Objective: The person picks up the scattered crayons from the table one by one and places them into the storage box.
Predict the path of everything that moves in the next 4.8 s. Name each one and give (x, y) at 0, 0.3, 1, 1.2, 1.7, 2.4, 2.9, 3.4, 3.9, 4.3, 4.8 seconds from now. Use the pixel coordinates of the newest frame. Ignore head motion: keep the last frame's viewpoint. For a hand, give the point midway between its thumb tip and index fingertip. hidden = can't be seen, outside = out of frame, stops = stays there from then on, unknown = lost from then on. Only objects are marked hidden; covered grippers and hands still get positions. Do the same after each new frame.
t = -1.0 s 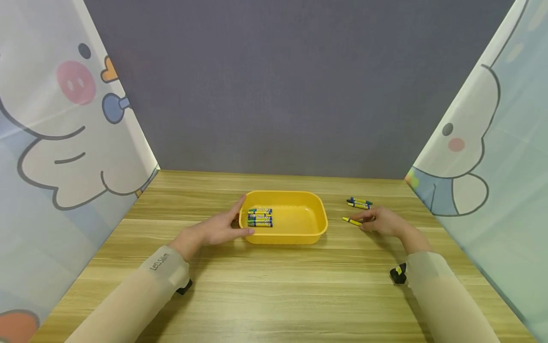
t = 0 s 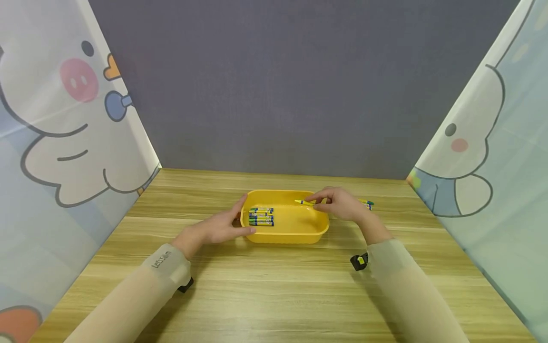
yellow crayon: (306, 203) (288, 212) (261, 224) stops
right hand: (311, 206) (290, 215) (259, 228) (261, 230) (262, 230) (264, 220) (320, 197) (365, 205) (367, 210) (369, 213) (357, 207)

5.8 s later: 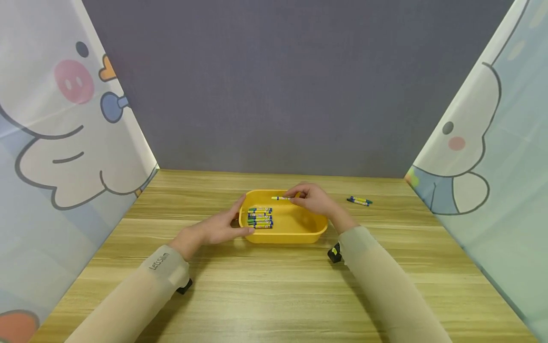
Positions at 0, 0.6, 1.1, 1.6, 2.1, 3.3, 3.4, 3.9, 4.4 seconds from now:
white crayon with yellow wrapper: (283, 198) (284, 206) (285, 210) stops
blue crayon with yellow wrapper: (358, 202) (358, 202) (358, 202) (358, 202) (358, 202) (358, 202) (358, 202) (360, 205) (343, 199)
right hand: (287, 200) (287, 208) (287, 211) (286, 212) (285, 201) (364, 203) (364, 204) (366, 207) (348, 201)

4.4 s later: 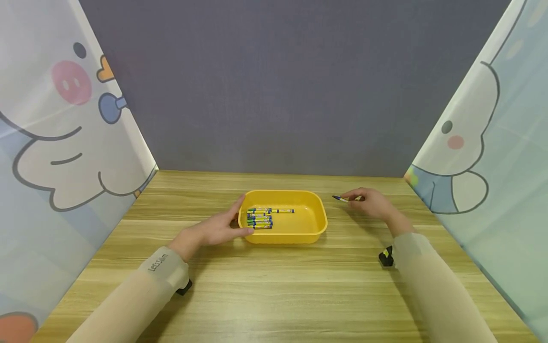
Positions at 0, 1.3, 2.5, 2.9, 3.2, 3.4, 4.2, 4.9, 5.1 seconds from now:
blue crayon with yellow wrapper: (342, 199) (283, 204) (285, 216) stops
right hand: (347, 201) (284, 206) (286, 218) (285, 218) (284, 210) (289, 198) (359, 196) (362, 200) (352, 198)

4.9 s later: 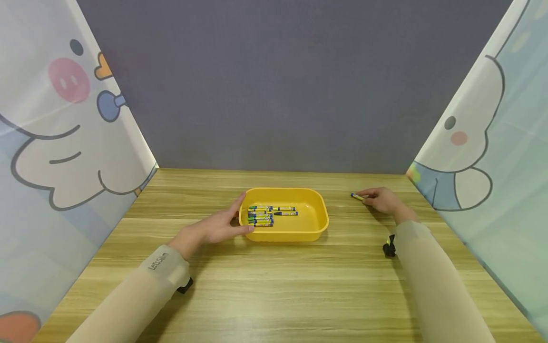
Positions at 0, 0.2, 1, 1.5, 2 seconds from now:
green crayon with yellow wrapper: (360, 198) (352, 195) (309, 197) (288, 208) (288, 217)
right hand: (364, 198) (354, 196) (310, 199) (287, 209) (286, 219)

